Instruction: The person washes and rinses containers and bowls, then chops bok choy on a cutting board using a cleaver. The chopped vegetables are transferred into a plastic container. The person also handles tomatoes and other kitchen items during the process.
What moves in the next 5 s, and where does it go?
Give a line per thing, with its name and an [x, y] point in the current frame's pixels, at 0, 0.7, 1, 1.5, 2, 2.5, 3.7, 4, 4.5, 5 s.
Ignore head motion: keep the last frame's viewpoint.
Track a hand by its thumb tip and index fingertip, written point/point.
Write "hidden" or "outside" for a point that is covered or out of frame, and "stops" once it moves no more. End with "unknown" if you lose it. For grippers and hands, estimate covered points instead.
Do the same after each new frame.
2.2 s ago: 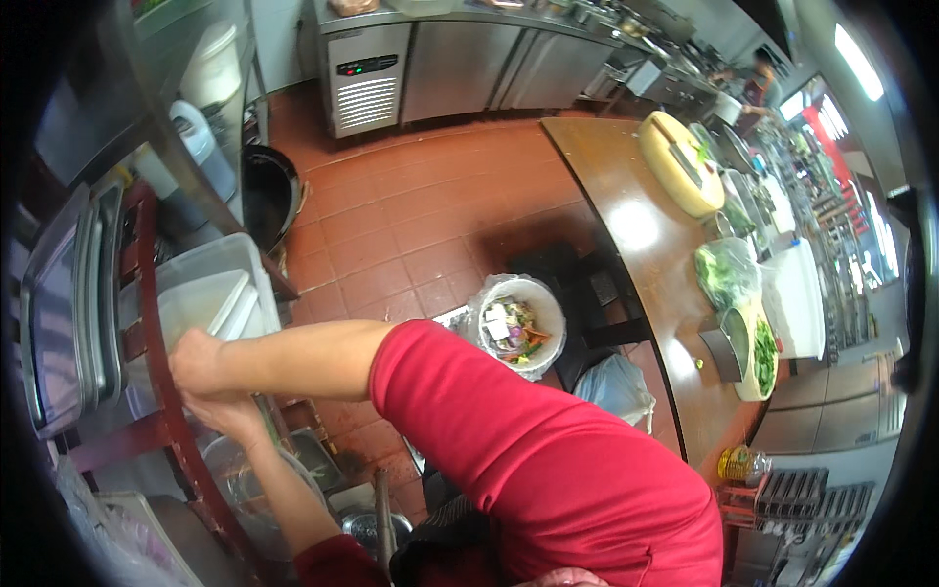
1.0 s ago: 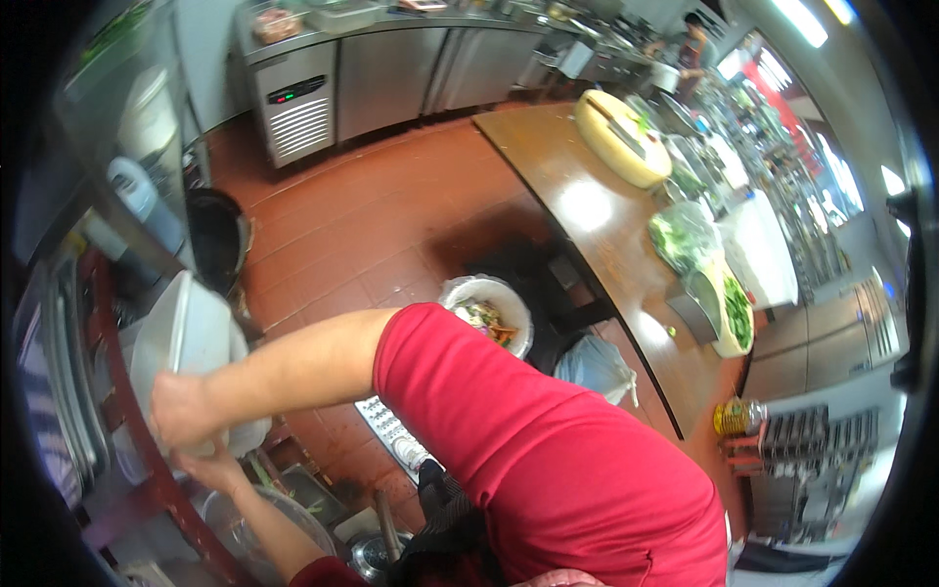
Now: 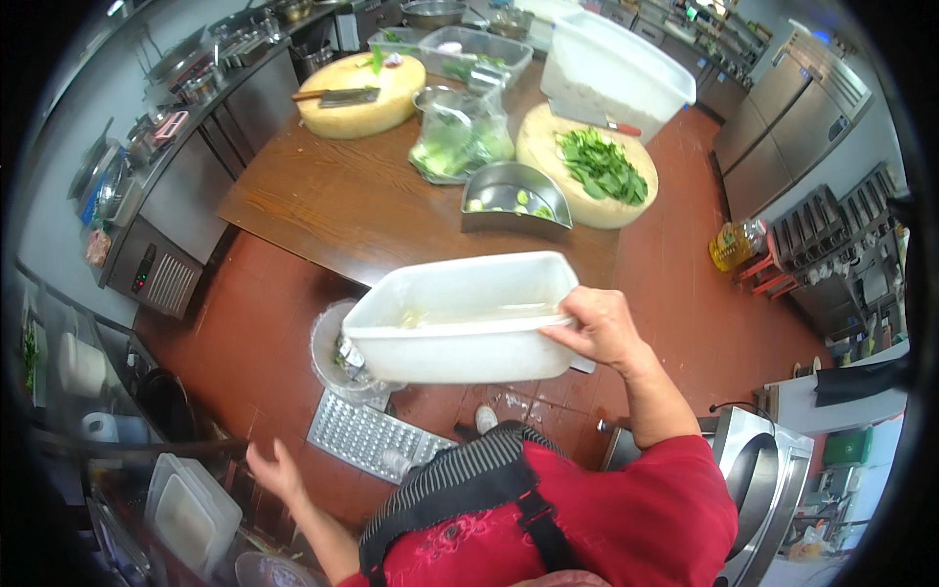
white rectangular plastic container: [461, 317] [527, 300] [519, 295] [483, 313] [535, 287] stops
red-handled cleaver: [591, 120] [591, 120] [591, 120] [591, 120] [580, 118] [613, 118] [632, 137] [628, 130] [557, 218] [585, 112]
large pile of chopped bok choy: [602, 166] [602, 166] [602, 166] [602, 166] [602, 166] [602, 166] [608, 133] [611, 129] [544, 262] [545, 275]
left hand: [274, 443]/[252, 443] [470, 327]/[444, 310] [456, 324]/[436, 321] [436, 333]/[425, 340] [597, 235]/[560, 210] [620, 212]/[580, 185] [621, 144]/[608, 127] [620, 136]/[607, 119] [561, 253]/[522, 260] [560, 259]/[526, 269]
right hand: [548, 327]/[572, 319] [584, 366]/[595, 359] [609, 330]/[609, 326] [650, 214]/[649, 214] [620, 142]/[612, 132] [640, 138]/[635, 135] [650, 163]/[649, 165] [651, 160]/[646, 160] [611, 233]/[595, 221] [621, 136]/[614, 123]

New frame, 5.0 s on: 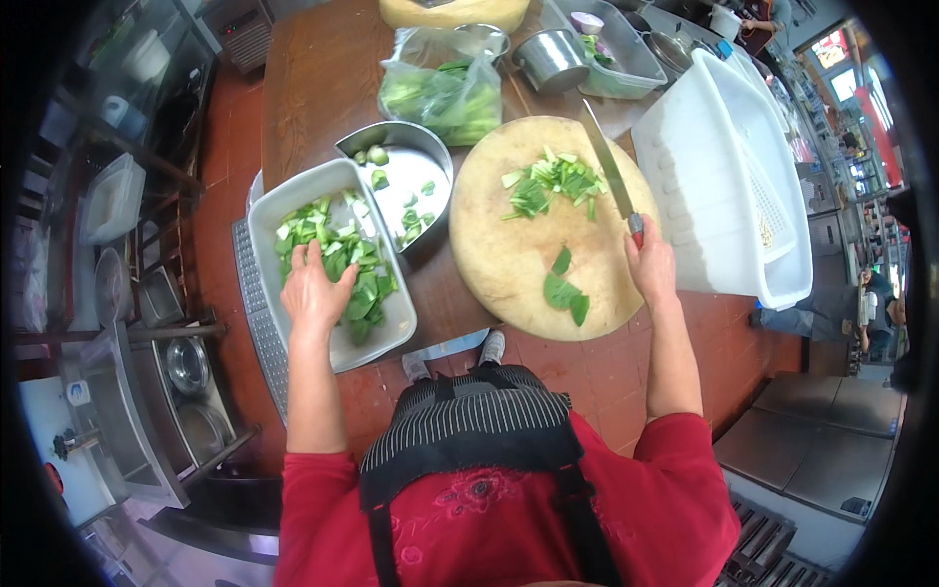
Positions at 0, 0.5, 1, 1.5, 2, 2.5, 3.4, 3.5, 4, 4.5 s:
red-handled cleaver: [610, 169] [585, 205] [625, 238] [610, 228] [555, 222] [388, 224] [629, 227] [618, 215] [578, 212] [582, 219]
small pile of chopped bok choy: [555, 183] [539, 207] [543, 217] [545, 218] [542, 205] [326, 244] hidden hidden hidden hidden
small bok choy leaf: hidden hidden hidden [577, 333] [577, 333] [577, 333] [558, 327] [560, 329] [566, 334] [571, 339]
left hand: [356, 268]/[316, 242] [510, 223]/[487, 162] [559, 323]/[562, 260] [543, 261]/[511, 189] [555, 210]/[543, 185] [337, 269]/[300, 246] [566, 319]/[566, 308] [573, 330]/[572, 319] [440, 285]/[434, 282] [483, 347]/[500, 323]
right hand: [630, 238]/[639, 217] [623, 265]/[626, 245] [635, 294]/[632, 290] [619, 286]/[620, 285] [571, 280]/[570, 276] [442, 296]/[445, 273] [632, 293]/[638, 278] [623, 281]/[631, 265] [594, 275]/[604, 256] [595, 397]/[591, 398]

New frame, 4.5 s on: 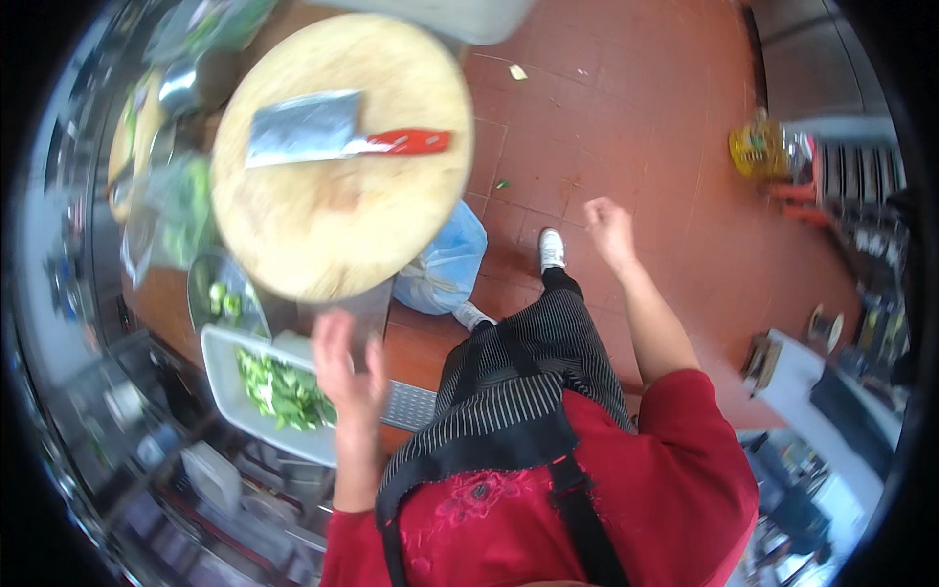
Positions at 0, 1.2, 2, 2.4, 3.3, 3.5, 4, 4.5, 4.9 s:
red-handled cleaver: [326, 131] [326, 131] [326, 131] [325, 124] [362, 133] [371, 134] [349, 146] stops
small bok choy leaf: [502, 183] [491, 207] [316, 372] hidden hidden hidden hidden hidden hidden
bunch of whole bok choy: hidden hidden hidden hidden [188, 212] [183, 222] [208, 243] [208, 241] [209, 222]
left hand: [373, 340]/[348, 317] [478, 332]/[469, 328] [412, 399]/[404, 396] [258, 372]/[239, 364] [233, 188]/[208, 179] [196, 184]/[195, 183] [204, 243]/[196, 234] [210, 253]/[195, 238] [212, 235]/[201, 216]
right hand: [588, 206]/[588, 210] [502, 207]/[501, 209] [312, 397]/[292, 389] [399, 157]/[389, 130] [441, 168]/[441, 142] [452, 175]/[454, 152] [426, 178]/[426, 152] stops

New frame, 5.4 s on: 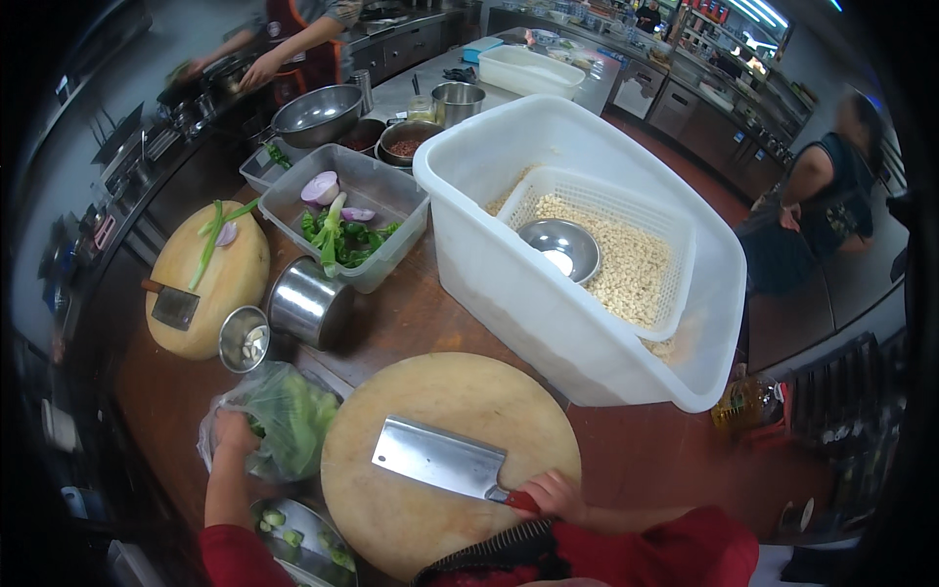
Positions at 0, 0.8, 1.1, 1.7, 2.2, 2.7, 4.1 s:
red-handled cleaver: [445, 461] [442, 466] [444, 465] [462, 448] [456, 440] [459, 444] [483, 429]
bunch of whole bok choy: [257, 424] [220, 410] [281, 528] [411, 510] [410, 526] [402, 502] [423, 503]
left hand: [250, 435]/[242, 420] [213, 449]/[199, 416] [327, 542]/[317, 513] [421, 467]/[443, 462] [484, 505]/[456, 484] [447, 504]/[416, 440] [394, 434]/[402, 396]
right hand: [517, 504]/[523, 488] [513, 500]/[519, 482] [515, 488]/[517, 469] [529, 452]/[521, 432] [537, 447]/[528, 439] [534, 458]/[528, 443] [537, 459]/[537, 442]

